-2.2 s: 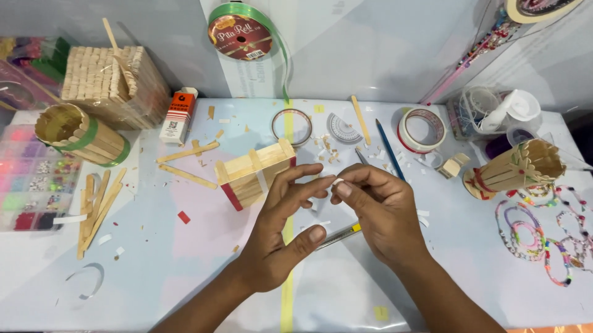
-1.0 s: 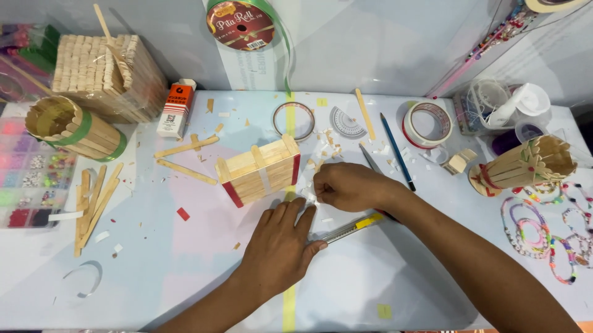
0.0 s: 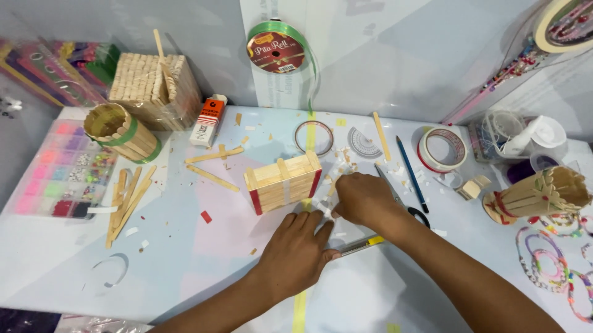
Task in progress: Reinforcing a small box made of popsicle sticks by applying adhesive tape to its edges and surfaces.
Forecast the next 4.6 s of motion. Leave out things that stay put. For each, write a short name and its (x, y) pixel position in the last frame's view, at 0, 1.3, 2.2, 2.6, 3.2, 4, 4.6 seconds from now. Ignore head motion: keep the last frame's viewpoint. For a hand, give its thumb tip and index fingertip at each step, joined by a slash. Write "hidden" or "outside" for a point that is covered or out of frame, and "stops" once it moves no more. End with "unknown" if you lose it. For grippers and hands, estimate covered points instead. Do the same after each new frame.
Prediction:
popsicle stick box with red trim: (283, 182) (303, 164) (303, 200) (296, 198) (280, 192) (279, 189) (275, 188)
long white tape backing strip: (286, 191) (303, 169) (309, 200) (301, 197) (286, 193) (288, 190) (287, 188)
left hand: (340, 253)/(329, 223) (269, 161)/(271, 150) (275, 209)/(310, 173) (274, 212)/(305, 178) (260, 214)/(294, 176) (267, 213)/(289, 170) (270, 217)/(292, 164)
right hand: (337, 215)/(348, 203) (331, 174)/(330, 166) (342, 173)/(325, 169) (335, 179)/(327, 177) (305, 213)/(313, 173) (290, 240)/(292, 189) (286, 254)/(282, 201)

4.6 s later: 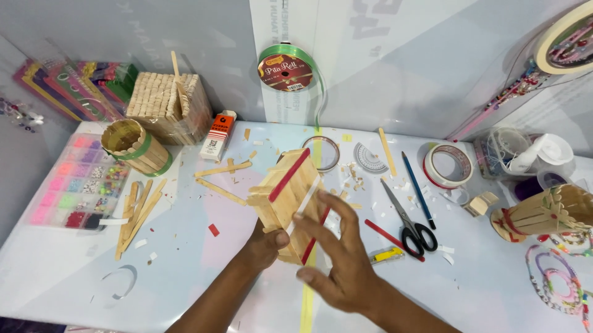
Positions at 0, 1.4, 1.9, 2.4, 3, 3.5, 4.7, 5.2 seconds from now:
popsicle stick box with red trim: (290, 205) (302, 217) (325, 194) (327, 184) (331, 186) (341, 190) stops
long white tape backing strip: (302, 205) (308, 222) (329, 196) (331, 189) (335, 189) (344, 192) (344, 194) (343, 198)
left hand: (287, 235)/(307, 182) (271, 238)/(311, 209) (296, 210)/(305, 186) (288, 188)/(291, 173) (301, 193)/(295, 175) (319, 202)/(314, 189) (315, 207)/(315, 188) (320, 212)/(314, 197)
right hand: (302, 272)/(297, 219) (343, 201)/(335, 193) (364, 189)/(362, 179) (372, 184)/(367, 174) (372, 182)/(366, 176) (379, 177)/(373, 175) (373, 181)/(375, 180) (350, 193)/(366, 174)

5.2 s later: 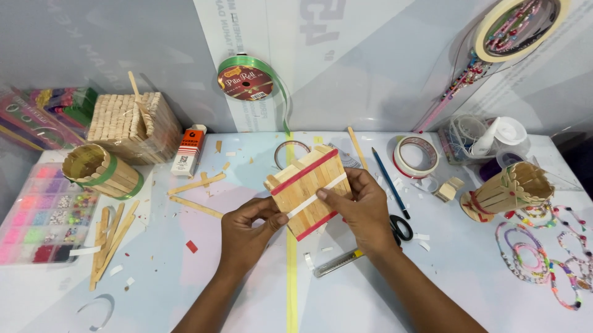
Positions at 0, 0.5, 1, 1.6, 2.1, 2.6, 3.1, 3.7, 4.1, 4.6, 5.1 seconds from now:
popsicle stick box with red trim: (309, 191) (306, 190) (301, 187) (272, 193) (282, 190) (300, 191) (270, 188) (265, 188) (257, 192) (254, 196) (259, 201)
yellow and silver utility knife: (339, 263) (339, 263) (339, 263) (339, 263) (339, 263) (339, 263) (339, 263) (327, 267) (315, 236) (309, 205) (313, 194)
long white tape backing strip: (310, 199) (309, 195) (305, 190) (281, 204) (288, 195) (304, 192) (277, 187) (272, 185) (261, 184) (259, 189) (264, 192)
left hand: (290, 216)/(283, 202) (285, 212)/(279, 197) (270, 201)/(266, 185) (267, 200)/(258, 188) (255, 196)/(262, 198) (267, 204)/(279, 194) (249, 203)/(249, 202) (255, 198)/(255, 186) (253, 195)/(254, 194) (251, 200)/(247, 211) (253, 201)/(259, 205)
right hand: (315, 194)/(330, 173) (326, 186)/(332, 172) (335, 178)/(333, 172) (301, 216)/(314, 196) (313, 203)/(322, 184) (332, 182)/(330, 170) (336, 201)/(329, 192) (346, 267)/(351, 268) (334, 246)/(333, 244) (330, 221)/(315, 186) (339, 209)/(327, 188)

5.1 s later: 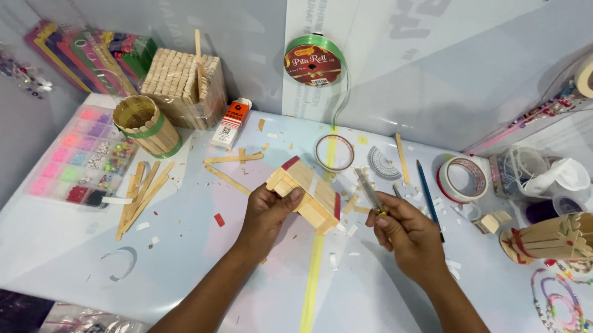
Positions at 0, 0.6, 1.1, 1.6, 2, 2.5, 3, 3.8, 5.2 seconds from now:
popsicle stick box with red trim: (306, 192) (321, 196) (320, 196) (320, 197) (322, 198) (324, 200) (323, 200) (324, 200) (324, 194)
yellow and silver utility knife: (373, 200) (373, 207) (358, 207) (358, 207) (360, 211) (361, 213) (357, 212) (362, 214) (374, 215)
long white tape backing strip: (313, 184) (332, 196) (331, 196) (331, 196) (333, 198) (335, 199) (334, 199) (336, 199) (335, 193)
left hand: (300, 191)/(305, 197) (309, 194)/(295, 210) (308, 193)/(312, 197) (308, 193)/(311, 198) (311, 196)/(305, 208) (312, 198)/(313, 204) (312, 197)/(314, 202) (314, 200)/(321, 189) (316, 204)/(294, 218)
right hand: (383, 218)/(374, 194) (356, 232)/(345, 210) (348, 234)/(339, 209) (344, 234)/(335, 209) (346, 236)/(333, 210) (350, 236)/(333, 211) stops

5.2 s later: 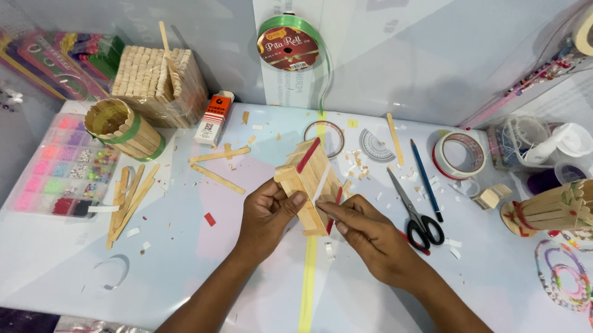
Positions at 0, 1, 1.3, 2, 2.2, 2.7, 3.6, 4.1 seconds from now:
popsicle stick box with red trim: (309, 185) (305, 170) (305, 170) (305, 170) (304, 170) (305, 170) (308, 174) (310, 174)
yellow and silver utility knife: (331, 216) (337, 220) (337, 220) (339, 220) (339, 220) (339, 220) (344, 220) (338, 221)
left hand: (302, 196)/(281, 212) (308, 206)/(305, 201) (308, 206)/(304, 200) (310, 208)/(308, 199) (310, 208)/(308, 197) (309, 209)/(308, 202) (307, 207)/(304, 200) (308, 208)/(303, 209)
right hand: (342, 227)/(320, 202) (345, 234)/(322, 202) (347, 233)/(324, 202) (349, 231)/(326, 203) (349, 231)/(325, 202) (351, 231)/(326, 203) (355, 230)/(330, 201) (351, 234)/(326, 205)

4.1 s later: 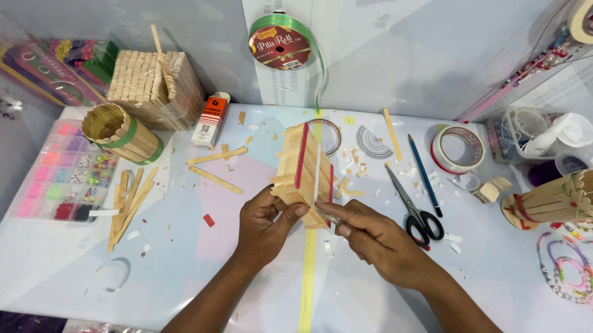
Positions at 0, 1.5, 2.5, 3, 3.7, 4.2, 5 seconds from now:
popsicle stick box with red trim: (304, 173) (314, 182) (305, 196) (292, 186) (310, 219) (304, 230) (301, 234)
yellow and silver utility knife: (333, 218) (401, 228) (471, 190) (457, 198) (429, 210) stops
red popsicle stick: (423, 246) (423, 246) (423, 246) (423, 246) (399, 235) (390, 232) (302, 238)
long white tape backing strip: (317, 176) (331, 176) (409, 144) hidden hidden hidden hidden
left hand: (303, 207)/(298, 208) (298, 215)/(295, 207) (251, 210)/(268, 184) (244, 199)/(258, 169) (279, 195)/(295, 182) (272, 207)/(277, 201) (287, 211)/(296, 197)
right hand: (346, 231)/(321, 203) (359, 220)/(337, 193) (448, 162)/(442, 149) (429, 201)/(434, 189) (401, 238)/(403, 237) (397, 236)/(400, 232) (357, 217)/(347, 219)

